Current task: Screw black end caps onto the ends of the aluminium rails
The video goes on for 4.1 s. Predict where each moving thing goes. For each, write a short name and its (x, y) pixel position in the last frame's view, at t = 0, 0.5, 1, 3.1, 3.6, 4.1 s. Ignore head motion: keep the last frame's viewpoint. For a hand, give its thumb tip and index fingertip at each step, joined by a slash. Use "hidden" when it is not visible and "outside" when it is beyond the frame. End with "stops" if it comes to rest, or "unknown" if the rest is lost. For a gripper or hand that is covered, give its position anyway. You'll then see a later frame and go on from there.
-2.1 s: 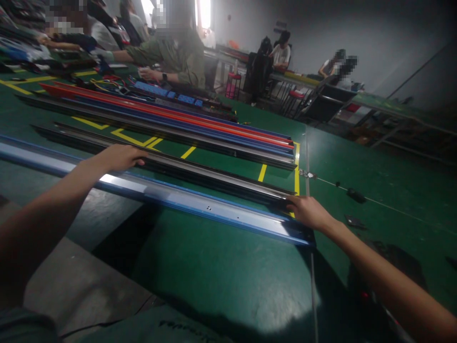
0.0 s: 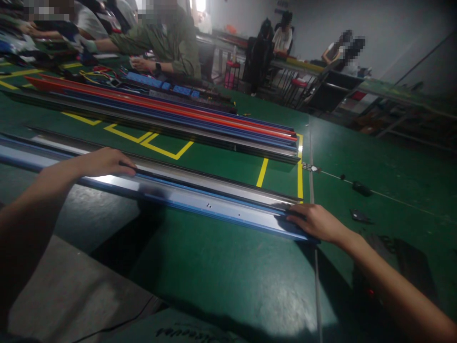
black aluminium rail: (154, 127) (154, 127) (154, 127) (165, 133) (160, 138) (158, 141)
right hand: (289, 216)/(284, 215) (289, 216)/(286, 216) (290, 216)/(286, 215) (295, 168)/(291, 167) (295, 172)/(292, 172) (296, 176)/(293, 175)

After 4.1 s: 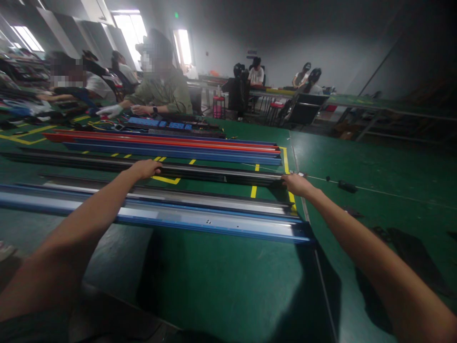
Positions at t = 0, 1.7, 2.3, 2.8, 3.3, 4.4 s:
black aluminium rail: (157, 171) (151, 183) (150, 184) (151, 184) (152, 184) (163, 186)
left hand: (160, 170)/(161, 169) (157, 182)/(147, 186) (158, 183)/(144, 189) (158, 182)/(141, 189) (156, 180)/(145, 183) (178, 155)/(176, 152)
right hand: (285, 184)/(283, 183) (290, 200)/(284, 202) (295, 205)/(285, 204) (297, 207)/(286, 207) (300, 203)/(288, 201) (274, 164)/(275, 161)

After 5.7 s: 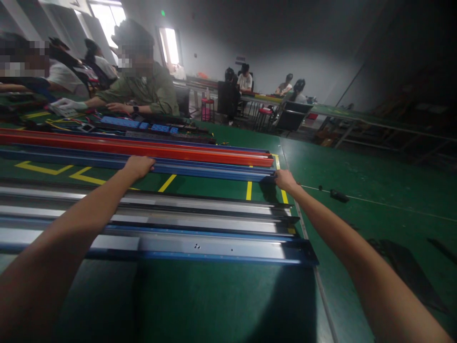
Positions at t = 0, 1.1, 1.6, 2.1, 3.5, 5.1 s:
blue aluminium rail: (150, 166) (149, 172) (144, 177) (142, 183) (143, 187) (158, 187)
red aluminium rail: (149, 150) (149, 150) (149, 150) (149, 150) (149, 150) (163, 152)
right hand: (271, 180)/(273, 177) (276, 190)/(278, 188) (276, 193)/(279, 190) (277, 195)/(280, 193) (280, 198)/(285, 206) (265, 167)/(267, 163)

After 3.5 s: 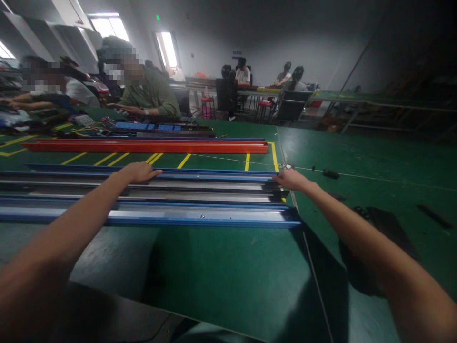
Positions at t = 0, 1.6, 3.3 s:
blue aluminium rail: (156, 176) (167, 175) (167, 175)
red aluminium rail: (154, 147) (169, 148) (168, 155)
left hand: (162, 171)/(148, 178) (177, 150)/(175, 148) (174, 160)/(173, 155)
right hand: (273, 177)/(278, 185) (261, 154)/(263, 150) (268, 167)/(270, 163)

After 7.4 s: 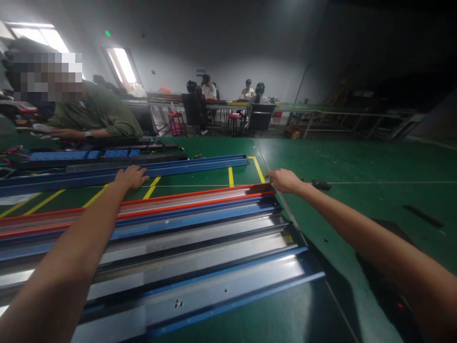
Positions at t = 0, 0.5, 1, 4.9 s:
red aluminium rail: (136, 209) (135, 208) (78, 222) (78, 222)
blue aluminium rail: (134, 172) (134, 179) (131, 186) (99, 203)
left hand: (153, 175)/(148, 173) (145, 179)/(142, 180) (142, 188)/(138, 189) (119, 211)/(123, 206)

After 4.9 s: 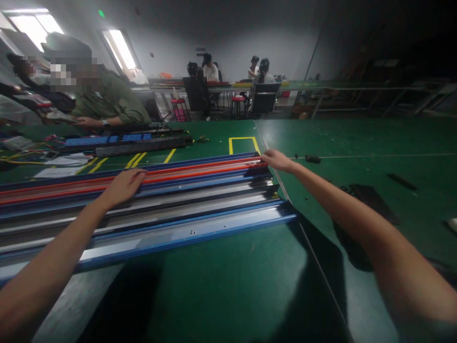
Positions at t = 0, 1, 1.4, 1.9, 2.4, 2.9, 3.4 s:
wide blue aluminium rail: (134, 244) (103, 256) (101, 255) (103, 257) (101, 263) (107, 257) (110, 222)
left hand: (146, 175)/(147, 174) (86, 266)/(92, 252) (72, 266)/(77, 262) (68, 271)/(72, 269) (60, 280)/(67, 276) (56, 273)/(63, 268) (62, 236)/(69, 231)

